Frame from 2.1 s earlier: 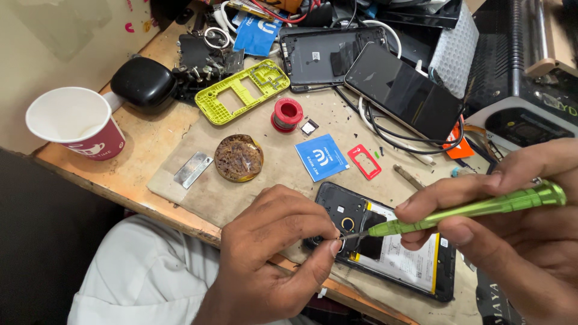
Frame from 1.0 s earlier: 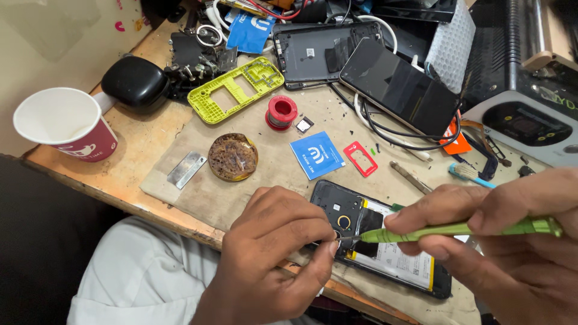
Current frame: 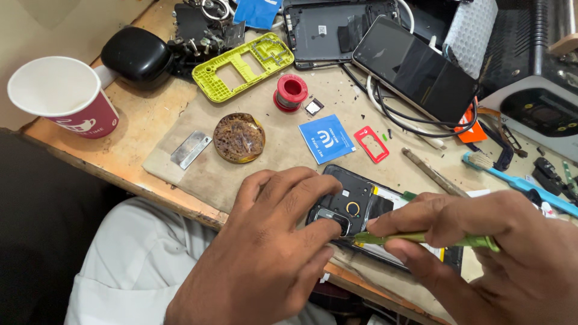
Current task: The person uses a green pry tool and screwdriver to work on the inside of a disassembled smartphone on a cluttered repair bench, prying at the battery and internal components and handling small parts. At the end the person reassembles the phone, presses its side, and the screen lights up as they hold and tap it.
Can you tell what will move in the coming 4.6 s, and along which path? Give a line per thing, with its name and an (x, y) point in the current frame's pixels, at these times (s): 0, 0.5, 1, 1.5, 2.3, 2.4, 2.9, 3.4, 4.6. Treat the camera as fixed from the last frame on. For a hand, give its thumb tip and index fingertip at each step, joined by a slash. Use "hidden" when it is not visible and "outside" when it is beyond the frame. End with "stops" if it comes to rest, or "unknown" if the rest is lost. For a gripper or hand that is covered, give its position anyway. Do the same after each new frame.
green precision screwdriver: (424, 238) (422, 239) (416, 239) (401, 238) (381, 221) (382, 226) (369, 233) (357, 238) (362, 234)
left hand: (328, 262)/(333, 234) (330, 256)/(334, 221) (329, 253)/(332, 218) (326, 249)/(343, 170) (330, 245)/(345, 157) (330, 246)/(346, 159) (328, 248)/(345, 165) (328, 249)/(344, 165) (323, 245)/(341, 165)
right hand: (400, 237)/(442, 220) (400, 242)/(440, 224) (395, 240)/(432, 221) (374, 243)/(410, 217) (359, 248)/(379, 214) (372, 252)/(381, 219) (397, 258)/(389, 240) (394, 270)/(372, 240) (380, 251)/(351, 234)

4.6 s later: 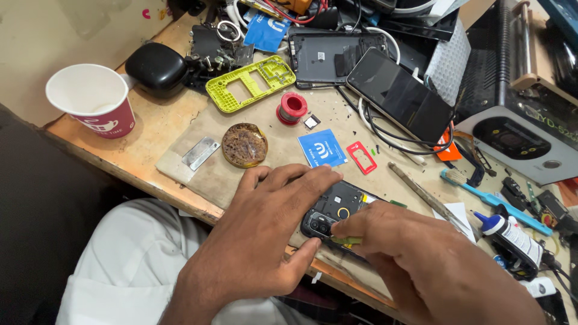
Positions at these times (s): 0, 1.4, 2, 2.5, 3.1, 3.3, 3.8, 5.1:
green precision screwdriver: (350, 240) (500, 229) (498, 211) (487, 201) (488, 200) (487, 199) (486, 198) (515, 203)
left hand: (315, 249)/(334, 176) (302, 243)/(310, 175) (341, 138)/(344, 132) (352, 140)/(360, 136) (356, 143)/(353, 144) (360, 142)/(352, 144) (353, 139)/(352, 139) (411, 174)/(409, 174)
right hand: (366, 257)/(341, 239) (499, 231)/(545, 201) (494, 204)/(541, 191) (484, 197)/(524, 183) (482, 194)/(520, 181) (481, 194)/(521, 180) (482, 194)/(521, 181) (500, 205)/(562, 196)

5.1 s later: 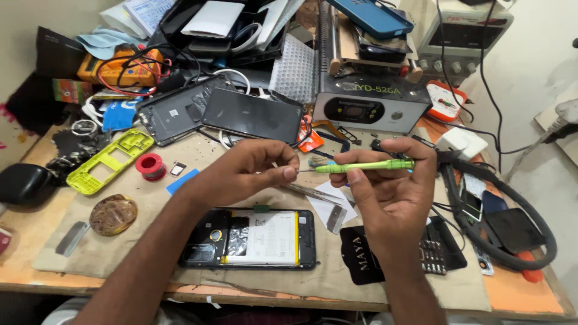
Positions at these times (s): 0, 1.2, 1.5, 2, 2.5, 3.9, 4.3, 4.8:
green precision screwdriver: (359, 166) (362, 170) (361, 170) (360, 170) (359, 174) (346, 189) (343, 187) (329, 190)
left hand: (291, 175)/(294, 174) (295, 174)/(297, 174) (296, 174)/(297, 175) (296, 172)/(297, 173) (296, 190)/(302, 186) (299, 222)/(309, 213) (307, 222)/(309, 204) (308, 223)/(312, 198)
right hand: (352, 172)/(385, 146) (354, 173)/(387, 150) (353, 173)/(386, 151) (349, 174)/(384, 153) (345, 180)/(373, 155) (322, 197)/(342, 174) (327, 191)/(349, 174) (313, 200)/(324, 172)

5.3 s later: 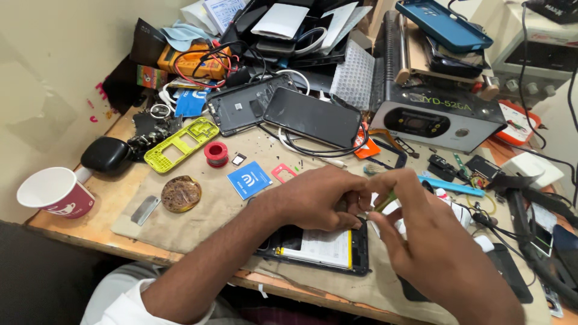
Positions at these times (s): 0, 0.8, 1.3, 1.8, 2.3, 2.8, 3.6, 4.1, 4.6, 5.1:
green precision screwdriver: (383, 203) (407, 196) (428, 187) (423, 188) (445, 177) (437, 181) (433, 184) (423, 188) (414, 195) (395, 218)
left hand: (355, 228)/(358, 209) (317, 175)/(320, 164) (306, 162)/(304, 166) (313, 157)/(305, 161) (349, 173)/(353, 173) (351, 178)/(354, 180) (351, 183)/(354, 183) (351, 184)/(353, 186) (354, 200)/(356, 199) (345, 234)/(362, 235)
right hand: (372, 212)/(380, 189) (400, 201)/(418, 179) (418, 188)/(440, 169) (413, 187)/(437, 168) (428, 183)/(477, 163) (420, 189)/(465, 165) (415, 192)/(456, 168) (408, 197)/(442, 177) (402, 205)/(425, 184) (385, 229)/(394, 207)

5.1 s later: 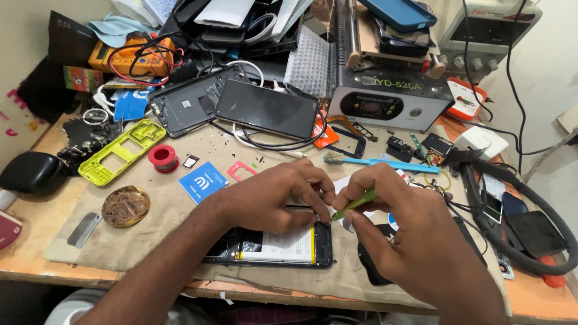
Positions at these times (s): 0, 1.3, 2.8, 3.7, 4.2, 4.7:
green precision screwdriver: (355, 204) (350, 207) (360, 202) (361, 202) (359, 193) (396, 176)
left hand: (311, 225)/(328, 225) (315, 232)/(328, 227) (311, 201)/(337, 177) (319, 196)/(339, 189) (303, 158)/(313, 150) (224, 124)/(227, 118)
right hand: (346, 216)/(353, 194) (337, 221)/(344, 194) (349, 204)/(369, 183) (353, 212)/(363, 184) (348, 196)/(365, 173) (384, 178)/(406, 156)

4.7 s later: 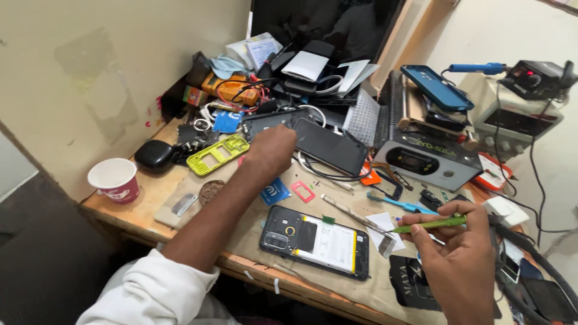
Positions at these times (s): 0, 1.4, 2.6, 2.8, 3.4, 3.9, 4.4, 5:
green precision screwdriver: (428, 225) (436, 223) (422, 221) (425, 223) (428, 223) (420, 226) (410, 244) (399, 225)
left hand: (281, 153)/(284, 149) (309, 167)/(311, 161) (351, 212)/(360, 187) (351, 209)/(359, 185) (353, 210)/(361, 186) (356, 222)/(367, 199) (352, 252)/(391, 229) (341, 235)/(383, 219)
right hand: (417, 225)/(439, 210) (423, 222)/(453, 211) (407, 219)/(445, 214) (409, 220)/(449, 216) (412, 221)/(453, 217) (404, 228)/(439, 216) (396, 250)/(413, 231) (387, 232)/(402, 211)

